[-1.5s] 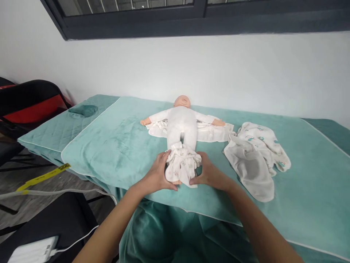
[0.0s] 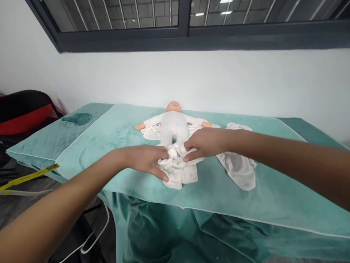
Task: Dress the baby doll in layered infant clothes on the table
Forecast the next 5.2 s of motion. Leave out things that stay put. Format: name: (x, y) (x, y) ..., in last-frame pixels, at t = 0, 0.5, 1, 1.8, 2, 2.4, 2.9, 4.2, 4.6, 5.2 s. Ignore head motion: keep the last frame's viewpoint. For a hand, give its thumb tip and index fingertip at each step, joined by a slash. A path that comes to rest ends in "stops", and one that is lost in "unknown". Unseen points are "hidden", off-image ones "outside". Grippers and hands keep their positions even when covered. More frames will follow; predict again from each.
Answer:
baby doll with white cloth body: (174, 125) (174, 125) (174, 125) (174, 125) (174, 125) (174, 125) (174, 125) (159, 113) (134, 112) (134, 115)
cream baby pants with small animal print: (178, 167) (179, 143) (178, 136) (166, 134) (163, 137) (149, 151) (149, 156) (155, 155) stops
cream baby shirt with faint print: (192, 130) (192, 130) (192, 130) (192, 130) (192, 130) (192, 130) (192, 130) (192, 130) (192, 130) (166, 124)
left hand: (156, 142)/(158, 142) (161, 108)/(159, 102) (175, 138)/(175, 132) (148, 148)/(154, 139) (151, 150)/(154, 144) (141, 131)/(136, 123) (147, 144)/(143, 140) (149, 108)/(150, 109) (124, 111)/(127, 111) (112, 130)/(111, 129)
right hand: (185, 163)/(197, 158) (171, 86)/(183, 96) (174, 70)/(182, 86) (172, 119)/(165, 116) (169, 121)/(162, 117) (151, 158)/(141, 127) (154, 148)/(152, 143) (156, 98)/(156, 107) (138, 101)/(141, 105) (177, 123)/(182, 124)

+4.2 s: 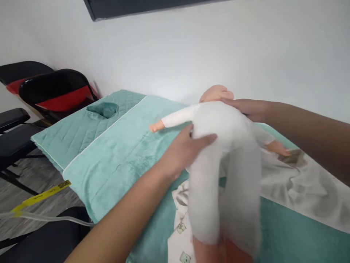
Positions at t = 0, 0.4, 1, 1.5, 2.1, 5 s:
baby doll with white cloth body: (223, 135) (171, 118) (170, 122) stops
cream baby pants with small animal print: (182, 226) (182, 226) (182, 226) outside outside outside
cream baby shirt with faint print: (295, 186) (295, 186) (242, 163) (226, 223) hidden hidden
left hand: (218, 133)/(212, 127) (158, 118)/(163, 115) (135, 148)/(135, 144) outside/(200, 226) unknown
right hand: (219, 101)/(211, 115) (181, 99)/(183, 105) (245, 151)/(252, 154) (234, 248)/(229, 230) unknown

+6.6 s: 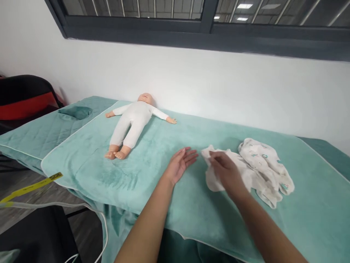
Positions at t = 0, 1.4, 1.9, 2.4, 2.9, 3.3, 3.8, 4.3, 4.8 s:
white baby shirt with teal print: (230, 169) (202, 176) (193, 173) (211, 158) (227, 190) (215, 173) (207, 170) (190, 163) (190, 163)
left hand: (185, 149)/(190, 150) (181, 158)/(182, 156) (169, 136)/(179, 129) (163, 131)/(181, 119) (190, 137)/(194, 129) (165, 145)/(170, 143) (160, 130)/(162, 126) (181, 151)/(183, 148) (185, 149)/(183, 146)
right hand: (210, 160)/(209, 163) (207, 155)/(209, 158) (205, 141)/(211, 144) (261, 137)/(248, 130) (246, 151)/(248, 157) (270, 155)/(255, 148) (251, 154)/(233, 149) (192, 152)/(194, 149) (195, 150)/(195, 145)

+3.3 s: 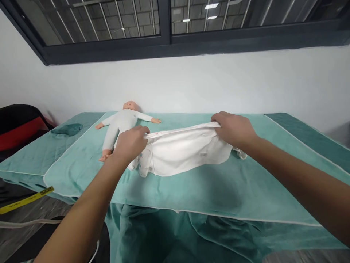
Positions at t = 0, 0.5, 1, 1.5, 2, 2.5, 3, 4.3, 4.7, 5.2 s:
white baby shirt with teal print: (183, 150) (181, 150) (175, 152) (174, 152) (174, 151) (174, 147) (175, 149) (174, 148) (177, 149) (177, 149)
left hand: (144, 138)/(149, 136) (141, 128)/(143, 125) (165, 144)/(167, 141) (168, 141)/(167, 140) (167, 138)/(165, 134) (166, 138)/(164, 129) (165, 136)/(163, 129) (166, 148)/(166, 140) (167, 147)/(168, 145) (166, 148)/(168, 145)
right hand: (221, 129)/(213, 127) (212, 132)/(201, 131) (175, 143)/(178, 140) (177, 141)/(178, 137) (177, 139)/(179, 132) (180, 139)/(179, 127) (175, 136)/(178, 128) (173, 152)/(172, 145) (202, 138)/(202, 137) (215, 128)/(215, 130)

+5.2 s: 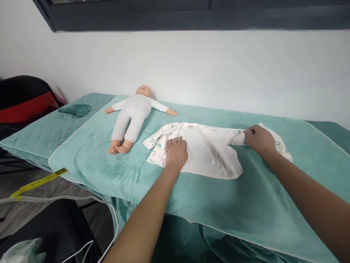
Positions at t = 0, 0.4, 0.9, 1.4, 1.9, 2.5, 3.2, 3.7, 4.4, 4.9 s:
white baby shirt with teal print: (195, 150) (195, 150) (196, 150) (196, 149) (196, 149) (195, 150) (196, 150) (197, 149) (194, 150) (187, 149)
left hand: (183, 147)/(185, 144) (184, 147)/(185, 145) (184, 146)/(185, 144) (184, 146)/(185, 144) (184, 146)/(185, 144) (184, 147)/(185, 144) (184, 146)/(185, 144) (184, 147)/(186, 144) (180, 161)/(186, 153) (150, 142)/(150, 139)
right hand: (247, 132)/(246, 134) (237, 132)/(236, 128) (246, 137)/(248, 137) (255, 141)/(254, 131) (215, 139)/(213, 134) (238, 137)/(241, 136) (246, 136)/(246, 129) (241, 138)/(239, 129) (235, 139)/(233, 136) (196, 139)/(193, 133)

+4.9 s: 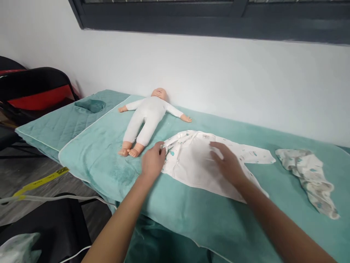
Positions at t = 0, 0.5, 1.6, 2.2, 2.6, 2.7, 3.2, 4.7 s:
left hand: (163, 148)/(162, 145) (162, 135)/(164, 130) (173, 146)/(172, 140) (171, 145)/(172, 142) (170, 144)/(172, 144) (171, 146)/(173, 144) (172, 150)/(171, 146) (163, 164)/(165, 156)
right hand: (213, 153)/(210, 145) (189, 158)/(187, 148) (205, 155)/(211, 146) (188, 143)/(190, 143) (195, 137)/(193, 141) (197, 135)/(193, 139) (182, 149)/(178, 136) (189, 134)/(187, 127)

